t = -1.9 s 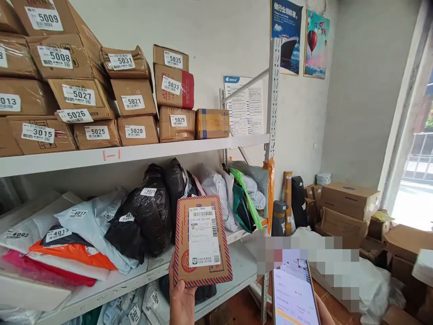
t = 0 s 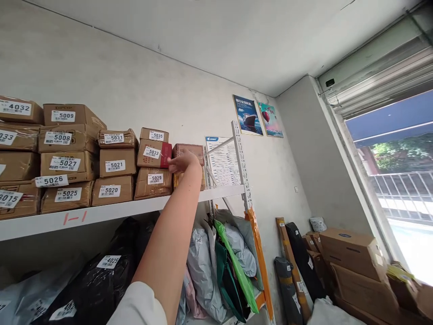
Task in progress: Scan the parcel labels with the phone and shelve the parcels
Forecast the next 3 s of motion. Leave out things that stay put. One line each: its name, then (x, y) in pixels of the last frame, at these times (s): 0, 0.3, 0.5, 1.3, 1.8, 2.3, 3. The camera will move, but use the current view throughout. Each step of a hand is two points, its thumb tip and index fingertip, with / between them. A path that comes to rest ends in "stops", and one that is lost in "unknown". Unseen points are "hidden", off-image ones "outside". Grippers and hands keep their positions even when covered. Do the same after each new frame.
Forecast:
left hand: (189, 147)/(176, 149) (212, 166)/(215, 160) (207, 166)/(208, 161) outside outside outside outside

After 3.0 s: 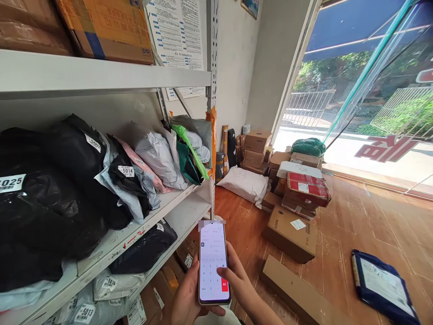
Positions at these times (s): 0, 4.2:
smartphone: (214, 262) (201, 159)
left hand: (199, 259)/(211, 247) (175, 136)/(174, 139)
right hand: (218, 268)/(216, 242) (202, 161)/(193, 157)

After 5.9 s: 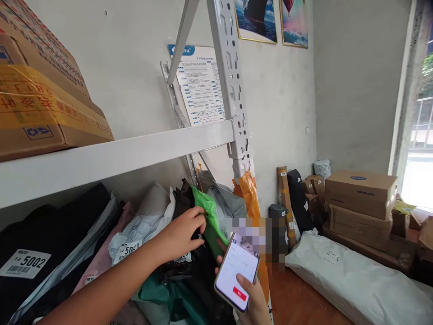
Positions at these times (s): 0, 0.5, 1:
smartphone: (237, 271) (246, 274) (253, 278)
bright green mailer bag: (210, 223) (203, 241) (188, 230)
left hand: (197, 238)/(203, 230) (181, 233)/(196, 237) (201, 234)/(206, 227)

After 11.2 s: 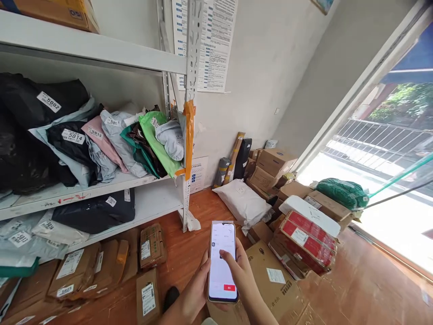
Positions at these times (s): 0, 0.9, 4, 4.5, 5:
smartphone: (223, 261) outside (145, 319) stops
left hand: (208, 256)/(214, 241) outside unknown
right hand: (221, 248)/(223, 241) outside (153, 308)/(147, 311) (154, 304)/(147, 308) (154, 304)/(147, 307)

